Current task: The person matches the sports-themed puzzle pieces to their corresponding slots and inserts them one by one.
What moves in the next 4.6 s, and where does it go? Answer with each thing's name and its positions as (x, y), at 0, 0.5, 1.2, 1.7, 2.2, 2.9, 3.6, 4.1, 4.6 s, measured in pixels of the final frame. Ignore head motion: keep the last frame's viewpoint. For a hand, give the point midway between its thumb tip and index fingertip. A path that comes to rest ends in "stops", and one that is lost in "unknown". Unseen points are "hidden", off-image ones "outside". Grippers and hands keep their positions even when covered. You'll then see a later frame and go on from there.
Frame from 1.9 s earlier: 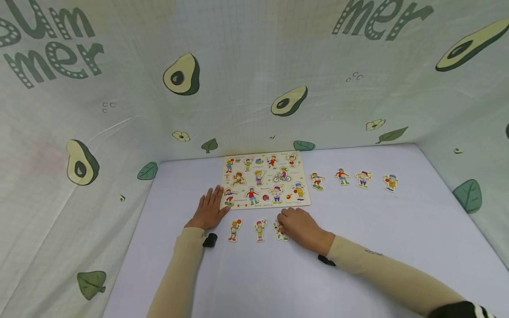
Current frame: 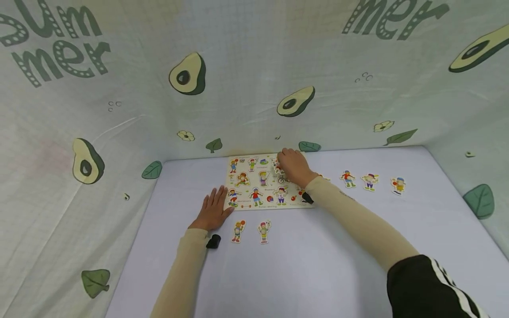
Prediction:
right hand: (283, 164) (281, 161) (281, 160) (281, 160) (279, 160) (277, 164) (262, 224) (266, 238) (264, 234)

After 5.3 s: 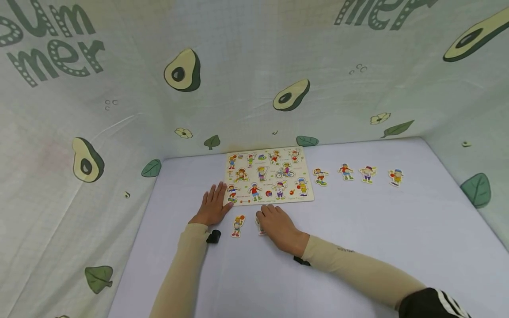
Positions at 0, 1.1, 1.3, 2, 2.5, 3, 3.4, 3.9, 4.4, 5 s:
green-shirted racket player puzzle piece: (260, 225) (257, 172) (255, 167) (252, 161) stops
right hand: (265, 224) (260, 171) (258, 167) (256, 158) (254, 158) (252, 158) (251, 158) (250, 166) (242, 193) (237, 229)

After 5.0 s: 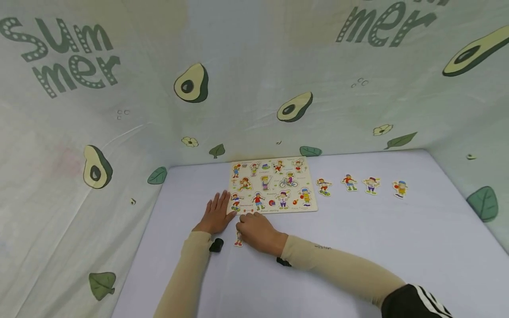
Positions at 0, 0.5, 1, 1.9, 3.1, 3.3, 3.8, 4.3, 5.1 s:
basketball player puzzle piece: (239, 236) (239, 235) (240, 236) (250, 193) (243, 176) (243, 175) (237, 172) stops
right hand: (240, 237) (238, 236) (241, 234) (249, 193) (244, 173) (244, 172) (240, 171) (237, 167) (235, 169)

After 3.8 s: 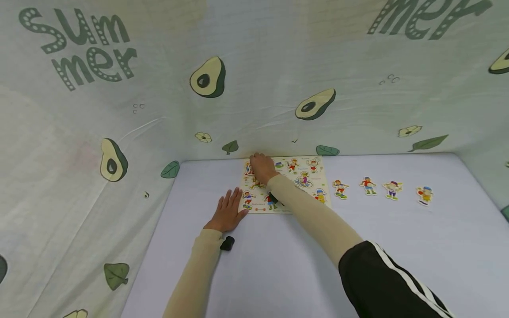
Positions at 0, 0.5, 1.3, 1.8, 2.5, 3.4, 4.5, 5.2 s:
right hand: (253, 168) (250, 165) (248, 167) (253, 169) (291, 171) (345, 187) (345, 191) (341, 189)

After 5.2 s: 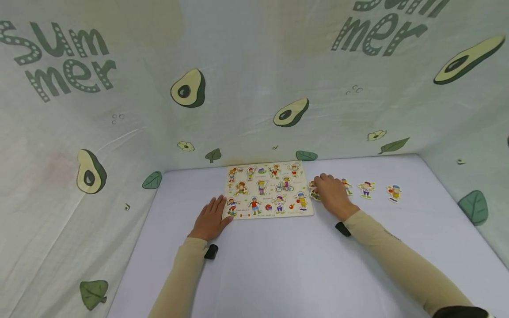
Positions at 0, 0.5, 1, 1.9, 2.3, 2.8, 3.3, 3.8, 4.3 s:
skateboarder puzzle piece: (315, 190) (282, 196) (251, 204) (233, 206) stops
right hand: (319, 190) (286, 195) (251, 202) (235, 203) (231, 203) (229, 205) (247, 200) (285, 192) (322, 185)

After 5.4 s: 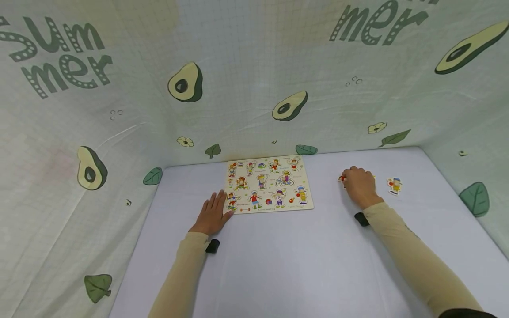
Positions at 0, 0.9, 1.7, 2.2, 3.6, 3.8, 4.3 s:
red-shirted roller skater puzzle piece: (343, 179) (333, 181) (294, 191) (270, 196) (253, 200) stops
right hand: (349, 181) (340, 182) (298, 192) (272, 196) (256, 199) (257, 199) (288, 190)

